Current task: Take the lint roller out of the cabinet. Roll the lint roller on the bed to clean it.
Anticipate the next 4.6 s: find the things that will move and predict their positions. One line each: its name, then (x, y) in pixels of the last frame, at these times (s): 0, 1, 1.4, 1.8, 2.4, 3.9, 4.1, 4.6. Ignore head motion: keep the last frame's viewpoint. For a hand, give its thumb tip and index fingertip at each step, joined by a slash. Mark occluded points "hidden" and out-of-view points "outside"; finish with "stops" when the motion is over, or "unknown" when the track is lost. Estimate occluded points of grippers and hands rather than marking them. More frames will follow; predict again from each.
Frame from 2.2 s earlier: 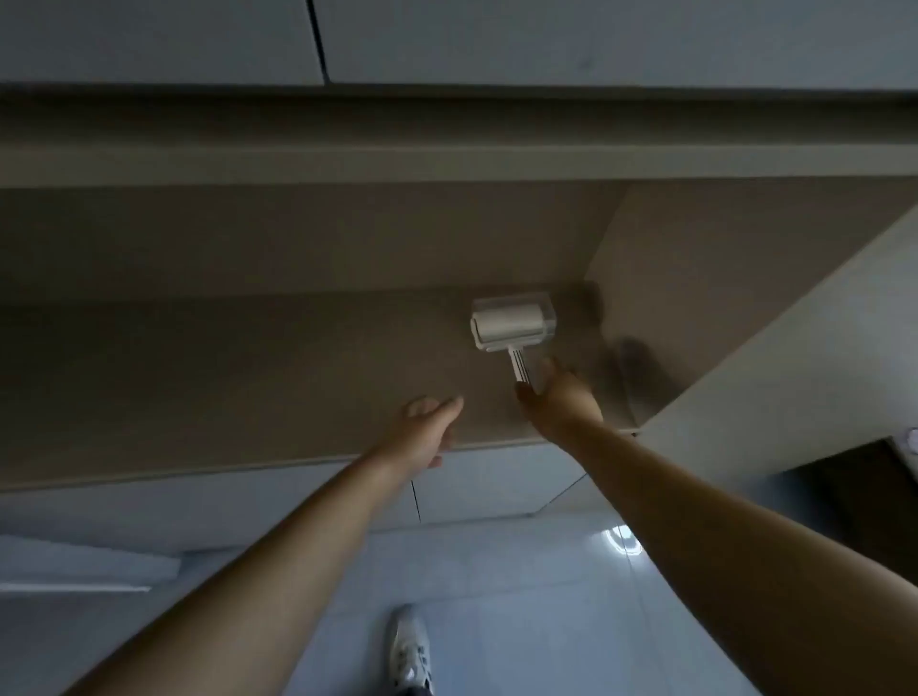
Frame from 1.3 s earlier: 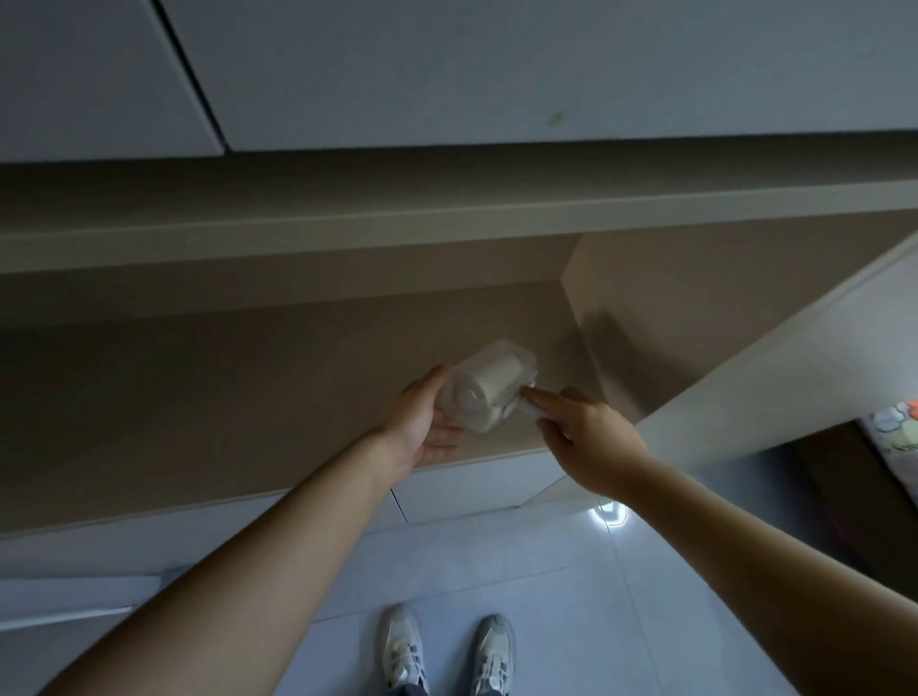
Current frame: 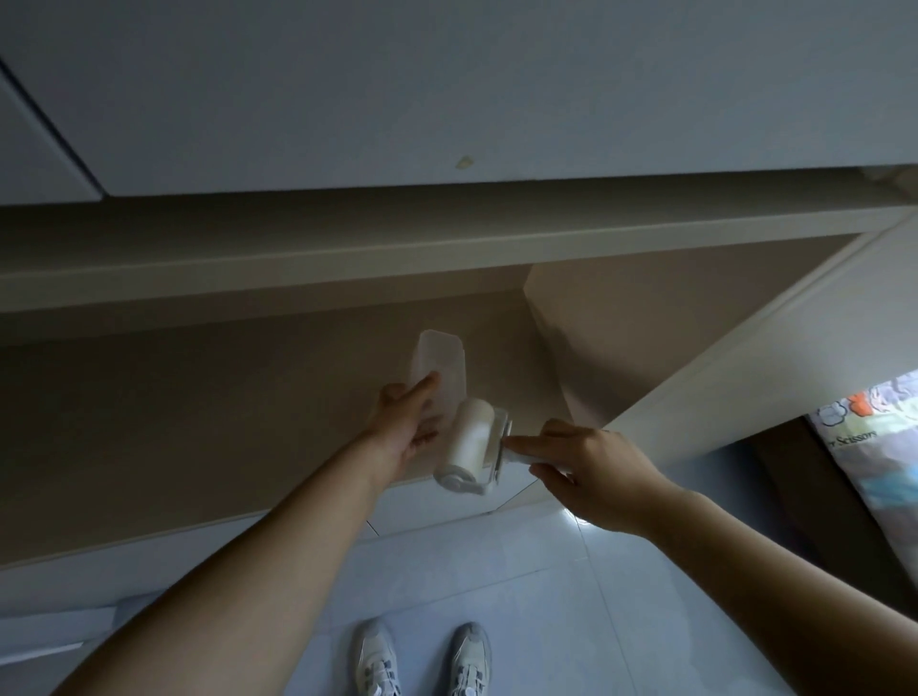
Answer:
white lint roller: (475, 446) (548, 428) (699, 555) outside outside outside outside outside
clear plastic roller cover: (438, 375) (429, 324) (429, 324) hidden hidden hidden hidden hidden
left hand: (438, 375)/(425, 387) (448, 374)/(436, 378) (602, 503)/(599, 521) (890, 595)/(877, 607) outside outside outside outside
right hand: (533, 463)/(503, 436) (589, 472)/(570, 433) (729, 626)/(723, 580) outside outside outside outside outside

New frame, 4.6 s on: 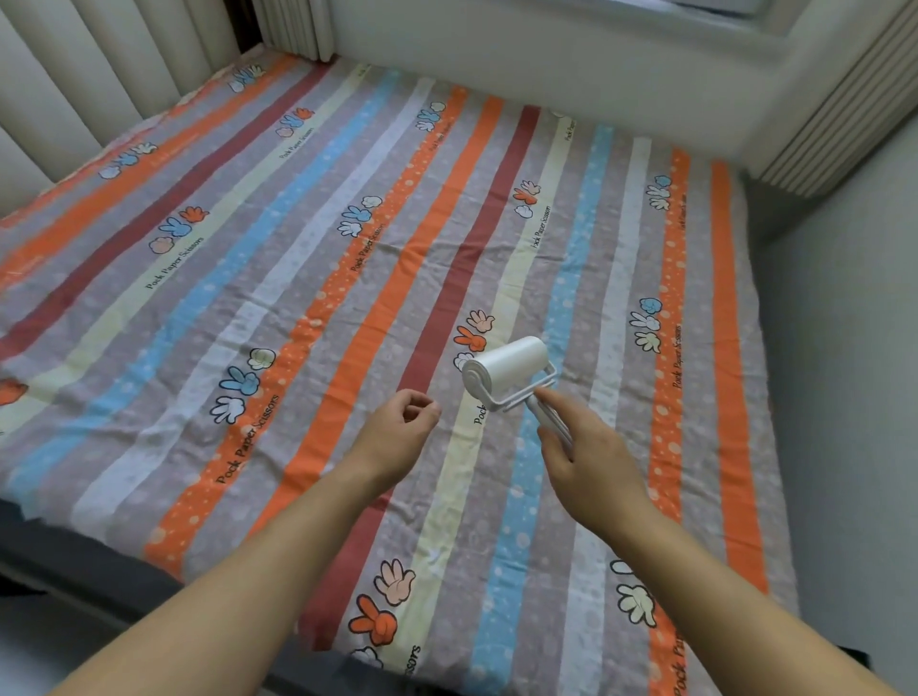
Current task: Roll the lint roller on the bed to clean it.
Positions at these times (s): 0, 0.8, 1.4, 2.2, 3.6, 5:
white lint roller: (512, 376) (416, 253) (399, 82) (258, 38) outside (274, 41)
left hand: (436, 401)/(436, 409) (346, 310)/(344, 317) (345, 146)/(340, 160) (183, 70)/(184, 82) outside (261, 37)/(270, 47)
right hand: (546, 429)/(537, 387) (447, 294)/(434, 266) (429, 114)/(416, 88) (279, 64)/(276, 48) outside (279, 49)/(277, 41)

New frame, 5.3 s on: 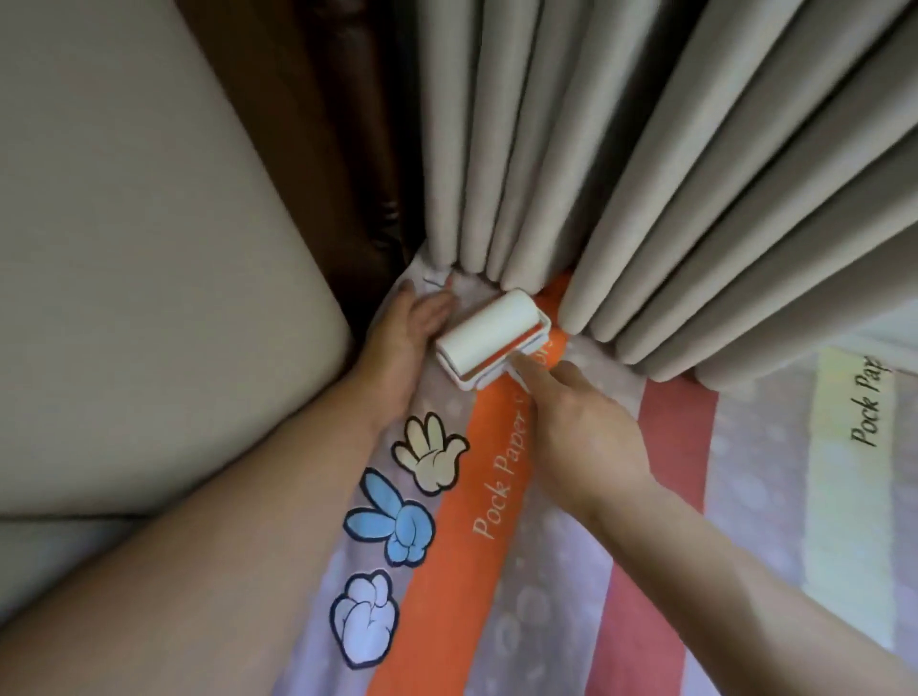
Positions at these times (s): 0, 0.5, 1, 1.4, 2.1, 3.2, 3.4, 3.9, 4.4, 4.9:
white lint roller: (495, 342) (626, 500) (733, 615) (453, 382) (723, 676) (880, 644) outside (833, 378) (892, 522) outside
left hand: (417, 287)/(460, 294) (472, 306)/(488, 312) (442, 429)/(445, 394) (379, 493)/(387, 424) (442, 469)/(380, 406) (624, 500)/(593, 419) (630, 494)/(592, 410) (698, 427)/(697, 376) (702, 441)/(677, 380) (709, 437)/(679, 367)
right hand: (541, 403)/(515, 340) (679, 573)/(640, 504) (833, 692)/(754, 605) (507, 438)/(471, 386) outside/(739, 653) outside/(896, 638) outside (871, 443)/(838, 384) outside/(911, 535) outside

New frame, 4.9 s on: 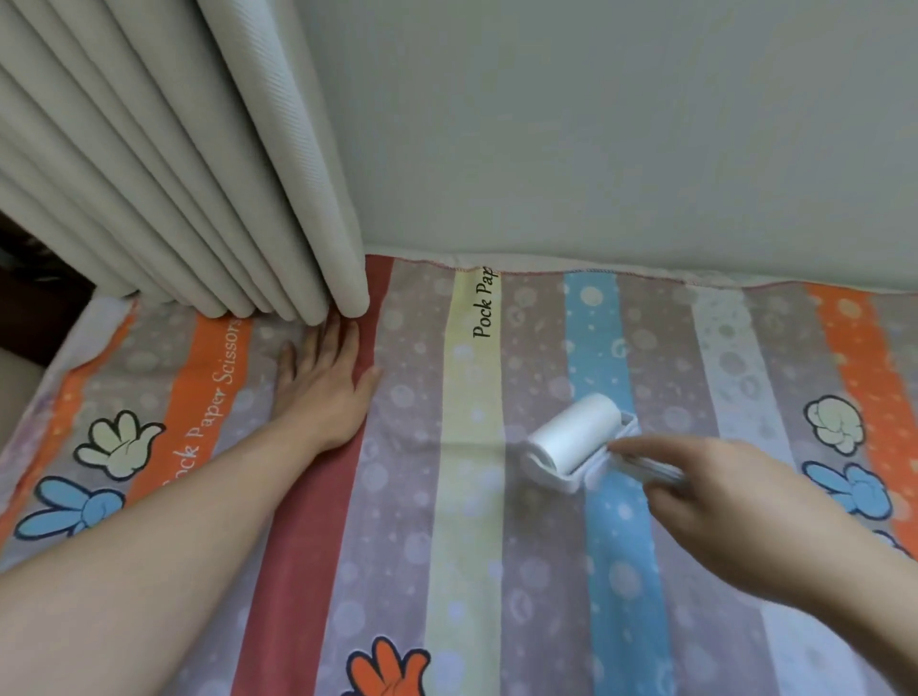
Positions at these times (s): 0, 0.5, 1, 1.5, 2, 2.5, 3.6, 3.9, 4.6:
white lint roller: (582, 443) (514, 329) (714, 456) (611, 308) (698, 419) (697, 351) (836, 359) (808, 370) outside
left hand: (374, 359)/(346, 313) (368, 350)/(347, 304) (412, 358)/(386, 340) (544, 410)/(522, 357) (534, 369)/(526, 323) (542, 378)/(533, 332) (684, 431)/(670, 375) (697, 433)/(673, 379) (723, 426)/(680, 370)
right hand: (651, 476)/(600, 434) (558, 367)/(533, 343) (788, 496)/(736, 447) (649, 363)/(618, 313) (762, 460)/(717, 416) (752, 397)/(715, 348) (891, 413)/(846, 364) (864, 416)/(816, 385) outside

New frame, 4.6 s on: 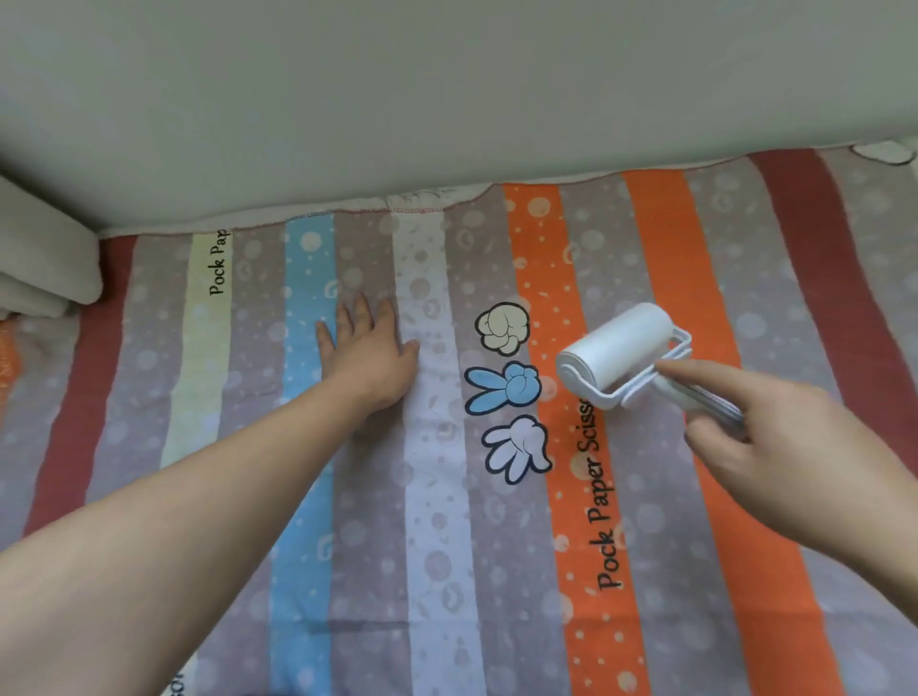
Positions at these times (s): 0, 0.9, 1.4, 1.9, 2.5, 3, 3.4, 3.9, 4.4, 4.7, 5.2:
white lint roller: (627, 357) (622, 345) (538, 309) (699, 423) (552, 211) (549, 221) (643, 307) (758, 382) (854, 348) (621, 195) (685, 270)
left hand: (408, 338)/(380, 293) (482, 305)/(443, 256) (441, 286)/(444, 270) (527, 341)/(488, 293) (515, 266)/(494, 224) (503, 275)/(481, 236) (521, 276)/(484, 233) (582, 299)/(558, 266) (580, 288)/(558, 243) (562, 270)/(536, 223) (570, 270)/(535, 228)
right hand: (692, 419)/(643, 365) (671, 381)/(639, 346) (577, 348)/(551, 311) (760, 463)/(710, 426) (585, 246)/(563, 208) (587, 250)/(564, 218) (692, 342)/(657, 303) (817, 422)/(765, 380) outside/(857, 337) (657, 242)/(629, 212) (731, 304)/(692, 268)

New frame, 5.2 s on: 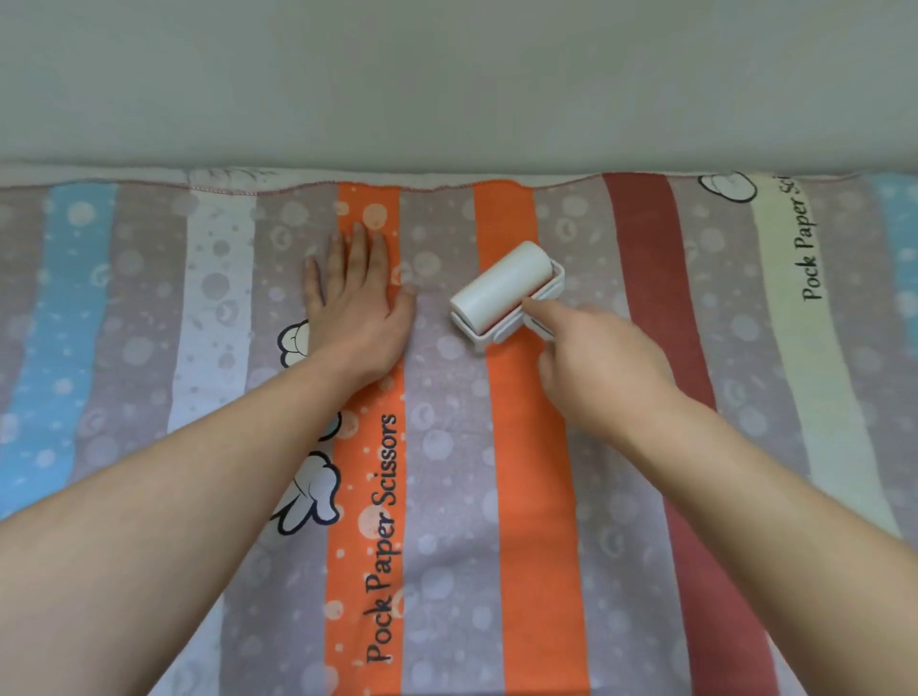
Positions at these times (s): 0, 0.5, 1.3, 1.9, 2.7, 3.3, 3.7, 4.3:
white lint roller: (508, 296) (661, 430) (568, 237) (729, 406) (662, 189) (760, 331) (851, 406) outside
left hand: (403, 281)/(369, 227) (424, 287)/(391, 228) (473, 286)/(456, 229) (517, 285)/(456, 231) (575, 284)/(561, 221) (612, 287)/(560, 226) (629, 295)/(567, 232) (678, 299)/(653, 241)
right hand: (551, 340)/(518, 294) (731, 489)/(680, 420) (610, 288)/(581, 247) (783, 463)/(741, 398) (701, 236)/(673, 186) (821, 385)/(778, 336) (916, 453)/(862, 410) outside

